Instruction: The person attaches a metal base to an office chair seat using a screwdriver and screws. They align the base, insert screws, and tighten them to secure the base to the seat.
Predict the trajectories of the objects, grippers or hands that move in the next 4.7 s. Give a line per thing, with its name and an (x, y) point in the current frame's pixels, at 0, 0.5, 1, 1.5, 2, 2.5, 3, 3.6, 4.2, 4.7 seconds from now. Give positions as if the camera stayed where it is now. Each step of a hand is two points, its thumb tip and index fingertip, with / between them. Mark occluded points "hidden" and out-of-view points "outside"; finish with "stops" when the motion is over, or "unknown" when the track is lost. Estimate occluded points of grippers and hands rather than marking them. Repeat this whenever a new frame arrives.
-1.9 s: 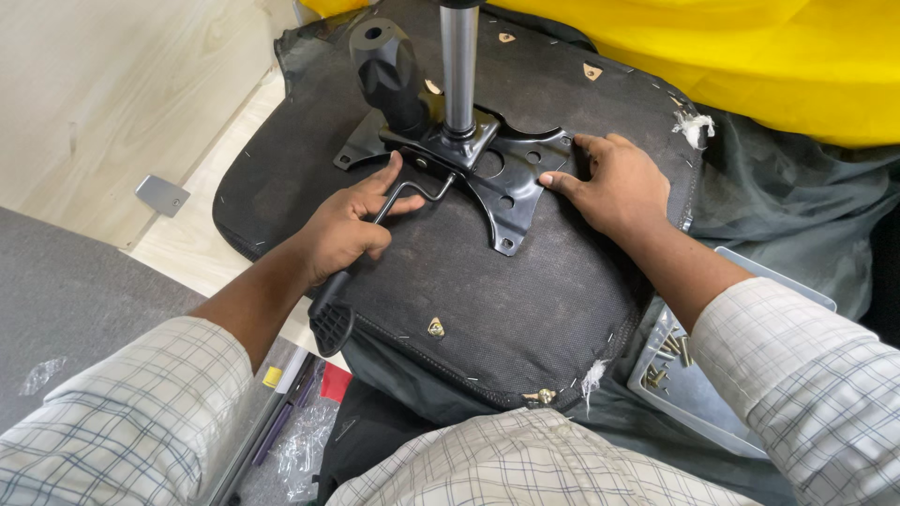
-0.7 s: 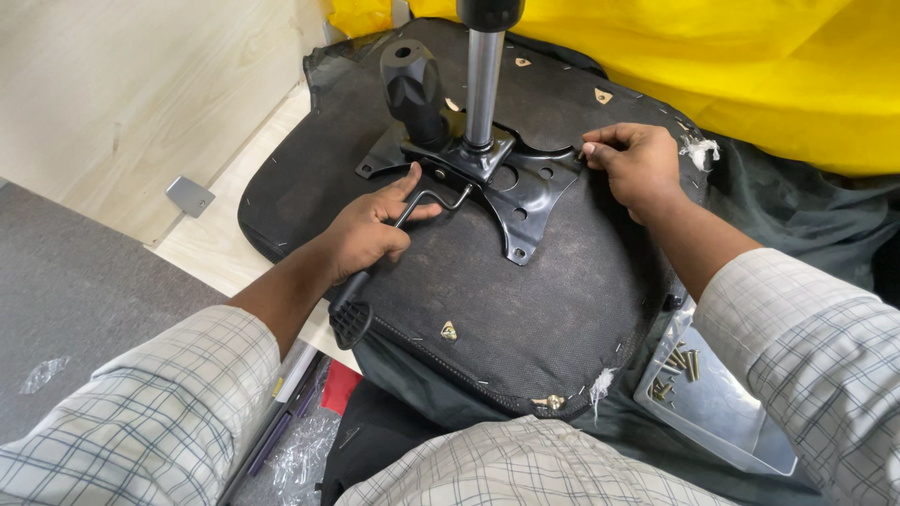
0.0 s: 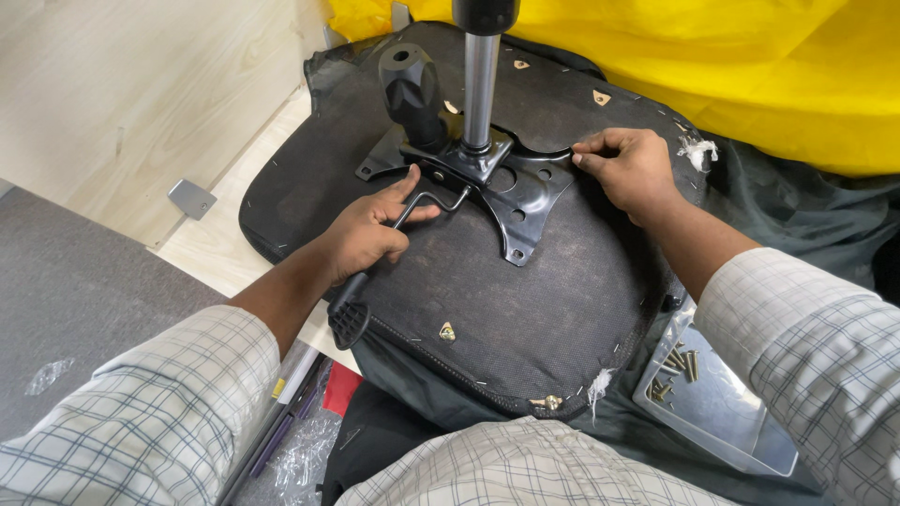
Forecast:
left hand: (397, 251)/(415, 171) (394, 251)/(413, 168) (393, 251)/(438, 220) (393, 247)/(431, 207) (397, 248)/(437, 215) (397, 248)/(422, 182) (400, 246)/(429, 187) (394, 249)/(433, 220) (391, 242)/(427, 204) (423, 206)/(420, 178)
right hand: (576, 160)/(576, 150) (576, 163)/(581, 156) (575, 163)/(581, 157) (578, 161)/(577, 150) (579, 159)/(579, 151) (584, 158)/(578, 146) (590, 159)/(579, 149) (591, 165)/(587, 142) (650, 257)/(644, 248) (761, 323)/(750, 319)

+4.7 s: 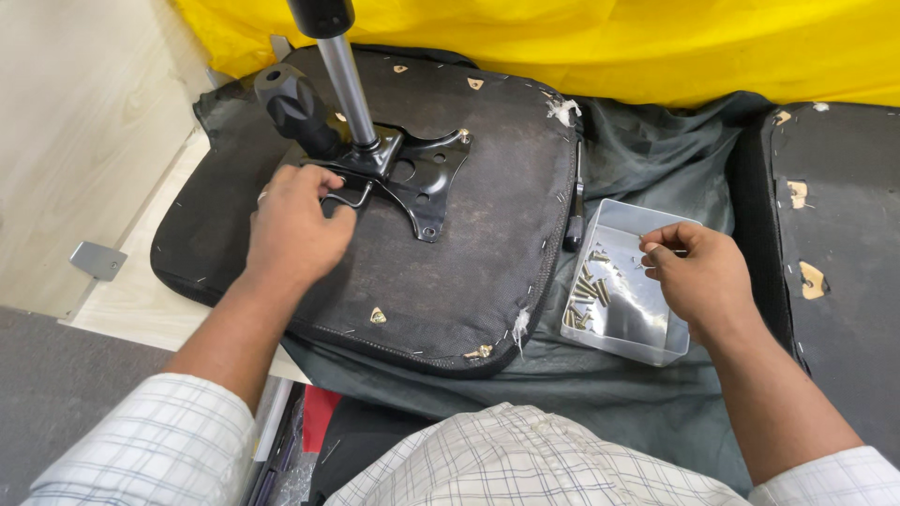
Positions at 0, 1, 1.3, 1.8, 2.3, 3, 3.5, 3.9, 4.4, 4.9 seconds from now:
black-handled screwdriver: (575, 225) (575, 225) (575, 225) (575, 225) (575, 225) (575, 225) (575, 225) (566, 211) (567, 205) (581, 182)
brass screw: hidden (607, 259) (510, 212) (426, 228) (415, 226) (425, 227) (418, 238) stops
left hand: (341, 211)/(333, 188) (437, 259)/(432, 241) (425, 254)/(416, 227) (421, 255)/(421, 229) (425, 262)/(421, 233) (432, 266)/(425, 234) (434, 258)/(422, 229) (443, 254)/(418, 218) (440, 253)/(429, 228) (438, 249)/(431, 232)
right hand: (650, 247)/(643, 247) (609, 258)/(622, 250) (516, 210)/(520, 201) (447, 229)/(448, 223) (435, 236)/(429, 227) (440, 236)/(433, 225) (478, 212)/(477, 202) (574, 219)/(582, 209) (577, 241)/(570, 209) (562, 207)/(581, 190)

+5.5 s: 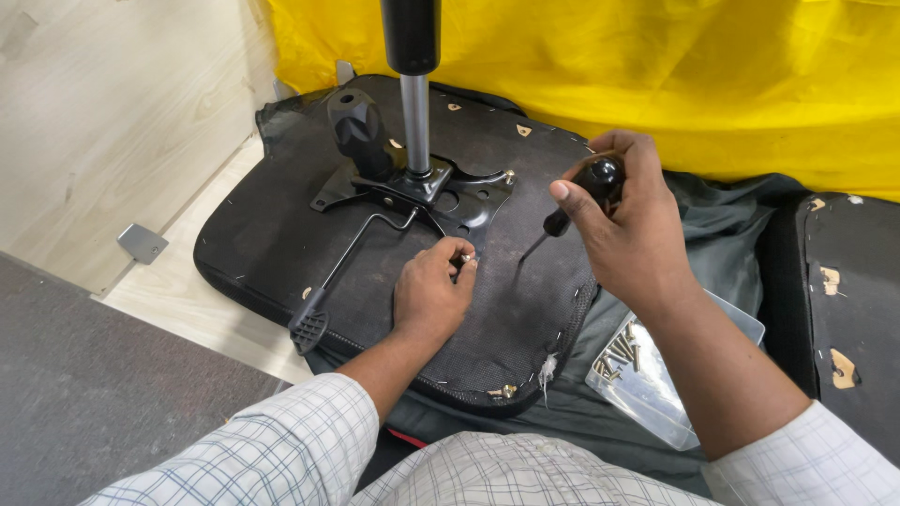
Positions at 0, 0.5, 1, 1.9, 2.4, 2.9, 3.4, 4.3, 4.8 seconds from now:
black-handled screwdriver: (577, 201) (553, 193) (561, 189) (543, 202) (502, 200) (474, 202) (446, 208) (451, 196) (450, 193)
right hand: (554, 188)/(598, 153) (541, 203)/(562, 134) (546, 196)/(599, 139) (532, 208)/(577, 157) (509, 202)/(516, 135) (461, 190)/(485, 162) (438, 185)/(444, 162) (452, 174)/(445, 145) (449, 176)/(443, 140)

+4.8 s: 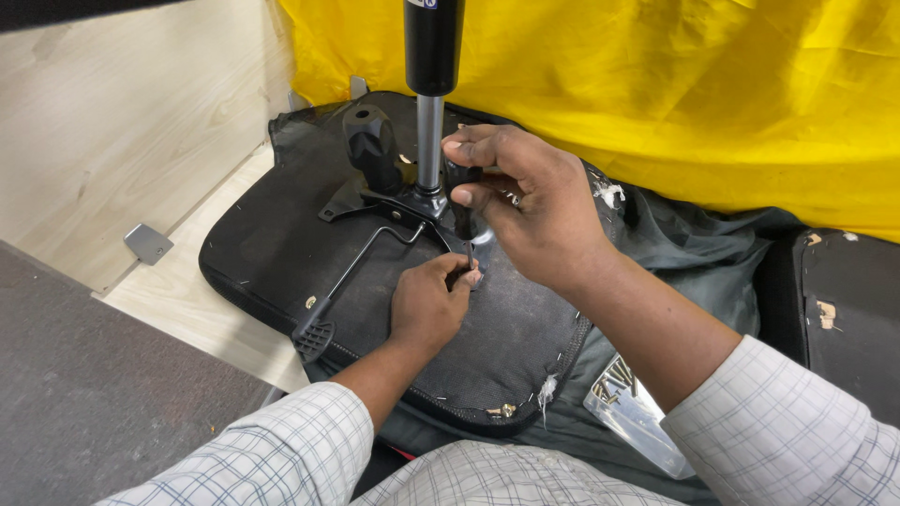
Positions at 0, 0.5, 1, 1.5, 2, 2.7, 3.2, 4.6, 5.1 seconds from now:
black-handled screwdriver: (464, 214) (468, 207) (470, 205) (470, 204) (468, 204) (475, 191) (468, 199) (468, 196) (480, 195)
left hand: (477, 274)/(473, 271) (480, 274)/(473, 270) (477, 274)/(473, 273) (477, 272)/(473, 273) (477, 274)/(474, 278) (475, 285)/(471, 265) (457, 287)/(466, 264) (489, 228)/(473, 215) (496, 235)/(474, 219)
right hand: (460, 196)/(456, 160) (456, 166)/(449, 146) (466, 166)/(465, 157) (460, 179)/(456, 145) (469, 192)/(453, 155) (477, 176)/(471, 138) (465, 179)/(465, 160) (479, 181)/(470, 155) (463, 218)/(480, 165)

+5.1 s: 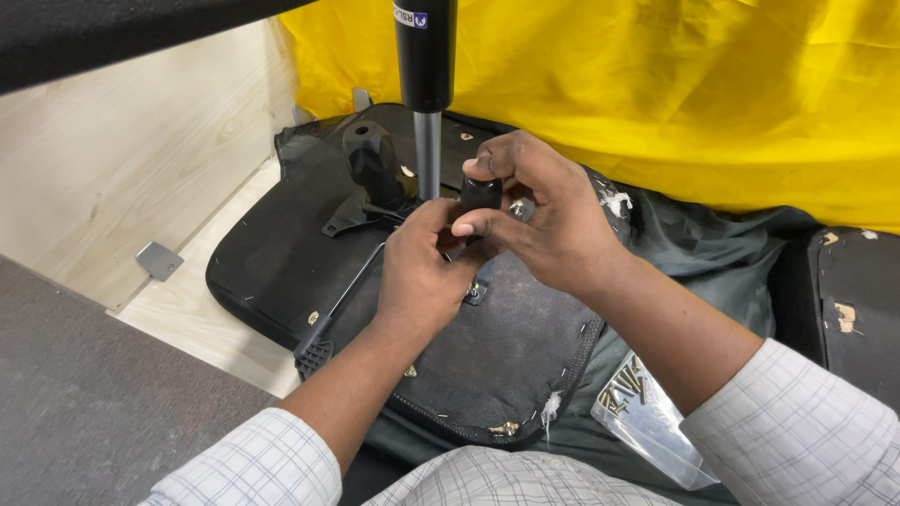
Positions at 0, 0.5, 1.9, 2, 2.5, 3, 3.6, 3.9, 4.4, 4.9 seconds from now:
black-handled screwdriver: (478, 204) (461, 209) (411, 195) (432, 201) (431, 205) (427, 205) (421, 193) (418, 188) (411, 182) (421, 178)
left hand: (496, 244)/(474, 227) (479, 250)/(476, 236) (472, 247)/(479, 258) (475, 258)/(478, 266) (479, 259)/(479, 265) (479, 259)/(482, 264) (474, 255)/(475, 263) (476, 250)/(473, 256) stops
right hand: (461, 228)/(477, 175) (488, 221)/(475, 177) (534, 213)/(518, 197) (531, 213)/(517, 196) (536, 214)/(513, 197) (523, 206)/(517, 200) (520, 211)/(516, 201) (528, 211)/(515, 199) (518, 212)/(514, 197) (488, 209)/(499, 199)

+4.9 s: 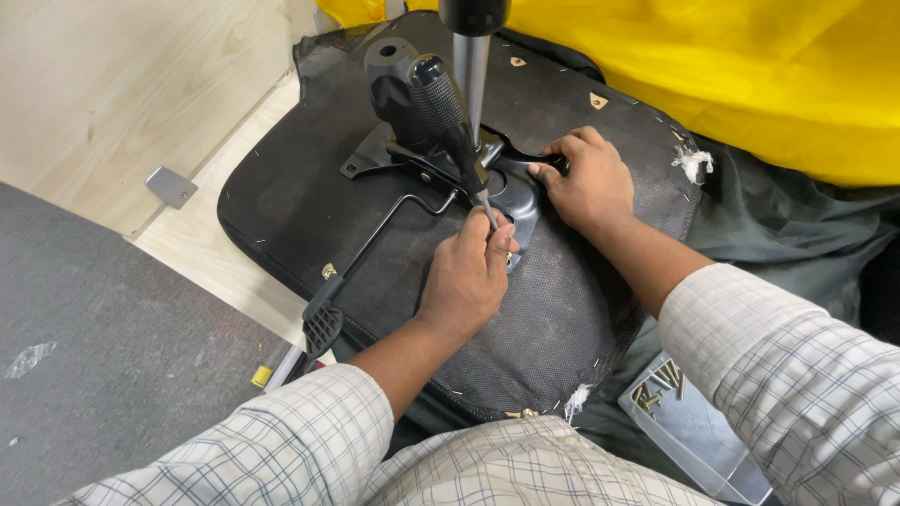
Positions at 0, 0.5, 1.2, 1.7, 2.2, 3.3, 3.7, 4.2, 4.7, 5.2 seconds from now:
black-handled screwdriver: (453, 131) (450, 121) (457, 127) (468, 128) stops
brass screw: hidden hidden hidden hidden hidden (563, 160) (562, 162) (566, 165) (580, 235) (592, 218)
left hand: (509, 227)/(504, 229) (508, 227)/(504, 232) (512, 227)/(507, 235) (513, 231)/(508, 239) stops
right hand: (531, 169)/(547, 156) (534, 166)/(553, 156) (544, 159)/(538, 153) (546, 160)/(535, 154) (546, 159)/(533, 156) (569, 162)/(564, 148) (568, 162)/(566, 150) (571, 162)/(563, 155) (571, 188)/(564, 180) (595, 223)/(590, 208)

